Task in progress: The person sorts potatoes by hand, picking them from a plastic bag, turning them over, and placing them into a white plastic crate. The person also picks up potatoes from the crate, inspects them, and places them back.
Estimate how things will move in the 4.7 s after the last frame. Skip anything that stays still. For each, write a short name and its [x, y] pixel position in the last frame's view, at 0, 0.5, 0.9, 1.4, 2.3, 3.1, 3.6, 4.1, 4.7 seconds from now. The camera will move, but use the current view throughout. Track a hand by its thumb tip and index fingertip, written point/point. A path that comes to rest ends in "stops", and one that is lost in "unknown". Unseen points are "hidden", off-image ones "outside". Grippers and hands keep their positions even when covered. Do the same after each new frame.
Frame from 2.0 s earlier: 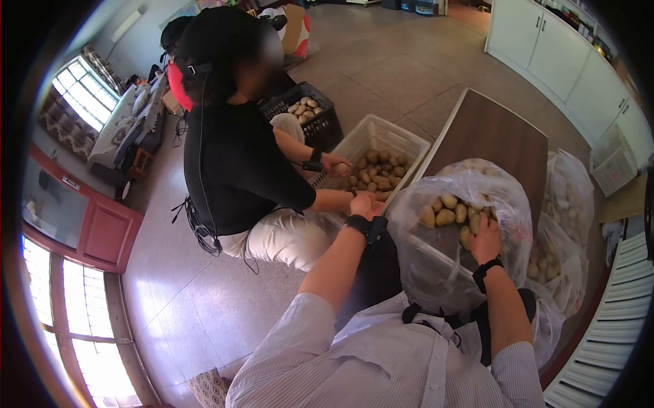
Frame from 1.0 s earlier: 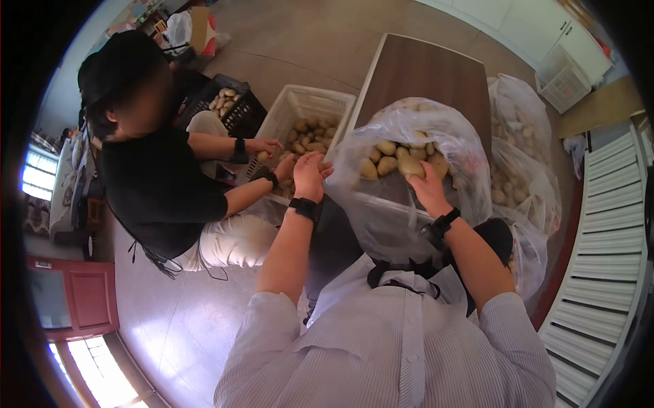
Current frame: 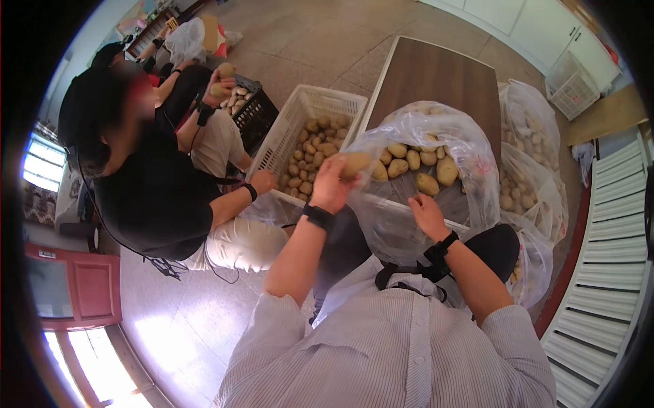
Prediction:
large oblong potato: [354, 164] [312, 179] [304, 176] stops
oval yellow potato: [427, 184] [427, 184] [425, 183] [422, 185] [424, 191] [371, 179] [313, 167] [307, 176] hidden
left hand: [342, 159]/[346, 155] [307, 172]/[312, 176] [303, 173]/[305, 175] [354, 166]/[357, 167] [373, 185]/[375, 187] [358, 171]/[368, 173] [303, 162]/[311, 161] [299, 171]/[307, 171] [310, 161]/[314, 162]
right hand: [412, 199]/[415, 205] [415, 213]/[420, 209] [427, 196]/[432, 182] [429, 191]/[425, 178] [423, 192]/[426, 188] [410, 190]/[406, 201] [426, 198]/[425, 207] [441, 189]/[442, 189] [455, 151]/[454, 151]

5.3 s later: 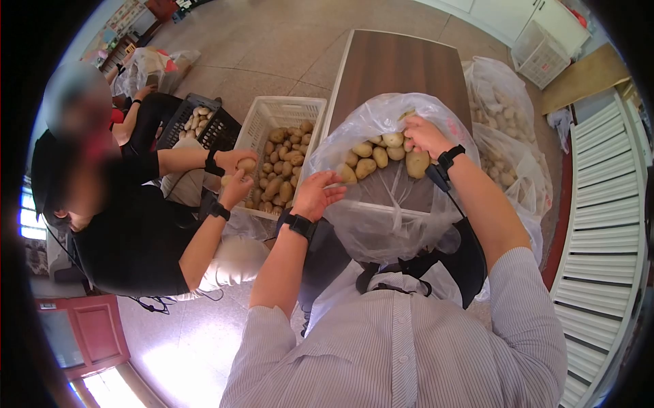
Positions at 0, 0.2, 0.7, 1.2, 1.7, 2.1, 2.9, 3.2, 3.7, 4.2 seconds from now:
small elongated potato: hidden hidden hidden hidden [394, 182] [370, 204] [285, 173] hidden hidden hidden
large plump potato: [417, 163] [417, 163] [417, 163] [417, 163] [417, 163] [417, 163] [410, 186] [410, 187] [413, 190] [406, 196]
left hand: [330, 172]/[335, 173] [330, 172]/[335, 173] [334, 173]/[338, 173] [350, 186]/[352, 187] [363, 194]/[363, 190] [371, 206]/[370, 196] [286, 170]/[286, 166] [278, 177]/[278, 174] [280, 174]/[280, 173] [295, 170]/[297, 167]
right hand: [407, 131]/[404, 120] [410, 124]/[411, 110] [415, 150]/[416, 136] [421, 166]/[419, 154] [402, 176]/[397, 177] [379, 190]/[377, 202] [412, 188]/[419, 171] [410, 193]/[418, 170] [413, 200]/[418, 174] [416, 183]/[406, 183]

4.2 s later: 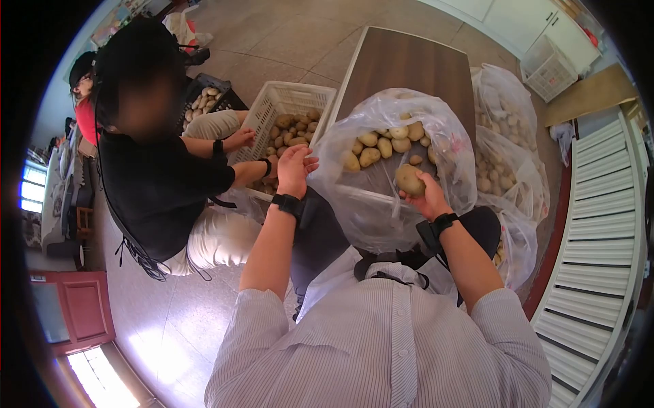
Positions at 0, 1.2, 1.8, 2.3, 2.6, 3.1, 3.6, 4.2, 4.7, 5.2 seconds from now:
large plump potato: [410, 181] [341, 166] [282, 166] [284, 177] hidden hidden hidden hidden hidden hidden
left hand: [302, 148]/[304, 146] [335, 163]/[338, 156] [273, 156]/[280, 162] [283, 175]/[284, 174] [278, 158]/[281, 158] [290, 152]/[292, 151] [288, 154]/[290, 152] [296, 153]/[296, 149] stops
right hand: [419, 172]/[409, 172] [393, 174]/[381, 194] [432, 171]/[437, 166] [443, 160]/[444, 156] [447, 152]/[448, 158] [452, 153]/[454, 150] [448, 163]/[455, 157] [454, 161]/[454, 156] [456, 151]/[463, 143] [446, 158]/[449, 157]

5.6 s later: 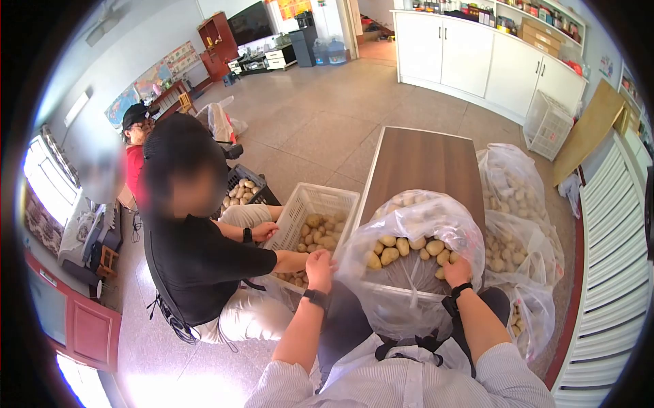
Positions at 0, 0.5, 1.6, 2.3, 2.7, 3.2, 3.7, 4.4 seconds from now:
slim yellow potato: [441, 272] [441, 275] [398, 290] [396, 289] [353, 291] [324, 305] [323, 257] [307, 272]
left hand: [326, 253]/[328, 251] [324, 251]/[324, 250] [325, 253]/[325, 249] [323, 253]/[323, 250] [352, 261]/[351, 258] [369, 277]/[378, 279] [317, 248]/[321, 245] [303, 266]/[303, 269]
right hand: [446, 261]/[455, 260] [446, 270]/[457, 262] [431, 281]/[435, 265] [426, 279]/[429, 269] [410, 270]/[406, 263] [387, 290]/[380, 279] [443, 270]/[451, 260] [445, 281]/[455, 272]

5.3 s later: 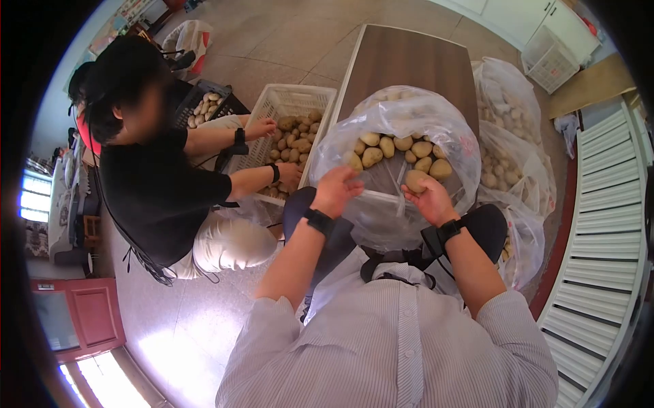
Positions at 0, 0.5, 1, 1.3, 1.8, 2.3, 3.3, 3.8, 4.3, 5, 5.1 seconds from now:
roundish tan potato: [416, 181] [381, 189] [323, 151] hidden hidden hidden hidden hidden hidden hidden hidden
plump yellow potato: [440, 168] [440, 168] [440, 168] [443, 165] [434, 172] [434, 176] [396, 188] [373, 192] [312, 151] [289, 167] [289, 167]
left hand: [346, 168]/[349, 167] [389, 199]/[387, 183] [342, 158]/[340, 151] [304, 155]/[300, 148] [295, 169]/[293, 161] [295, 161]/[293, 165] [366, 179]/[365, 174] [380, 195]/[379, 180] [315, 153]/[320, 147] [287, 160]/[292, 160] [283, 161]/[293, 163]
right hand: [425, 177]/[413, 175] [390, 181]/[388, 201] [415, 167]/[419, 166] [436, 169]/[444, 159] [430, 181]/[437, 165] [429, 187]/[436, 169] [406, 175]/[391, 185] [393, 176]/[382, 202] [401, 186]/[394, 202] [406, 186]/[403, 200] [409, 185]/[408, 200]

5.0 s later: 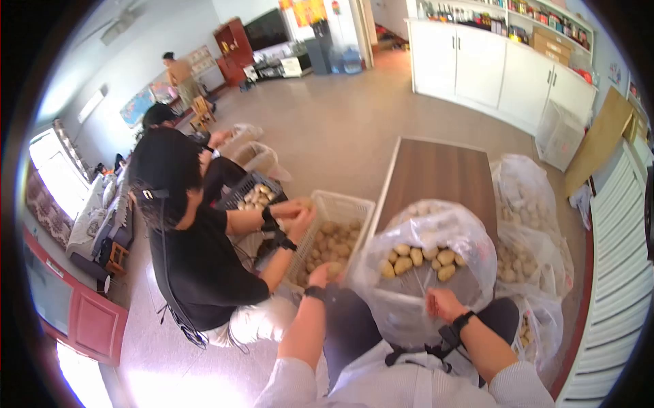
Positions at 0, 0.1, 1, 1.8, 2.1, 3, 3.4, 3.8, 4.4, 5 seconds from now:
oval yellow potato: [446, 272] [446, 272] [439, 275] hidden hidden [419, 285] [392, 277] [384, 279] [350, 250] [324, 267]
left hand: [329, 262]/[333, 262] [325, 262]/[334, 266] [338, 258]/[341, 256] [339, 259]/[339, 256] [344, 258]/[343, 255] [354, 260]/[354, 257] [384, 277]/[381, 267] [389, 284]/[388, 269] [350, 248]/[353, 247] [323, 262]/[324, 265]
right hand: [430, 290]/[428, 301] [432, 288]/[431, 301] [440, 279]/[441, 264] [446, 287]/[447, 281] [442, 286]/[442, 282] [423, 284]/[419, 276] [401, 266]/[396, 275] [395, 261]/[390, 277] [432, 255]/[426, 267] [413, 267]/[411, 275]

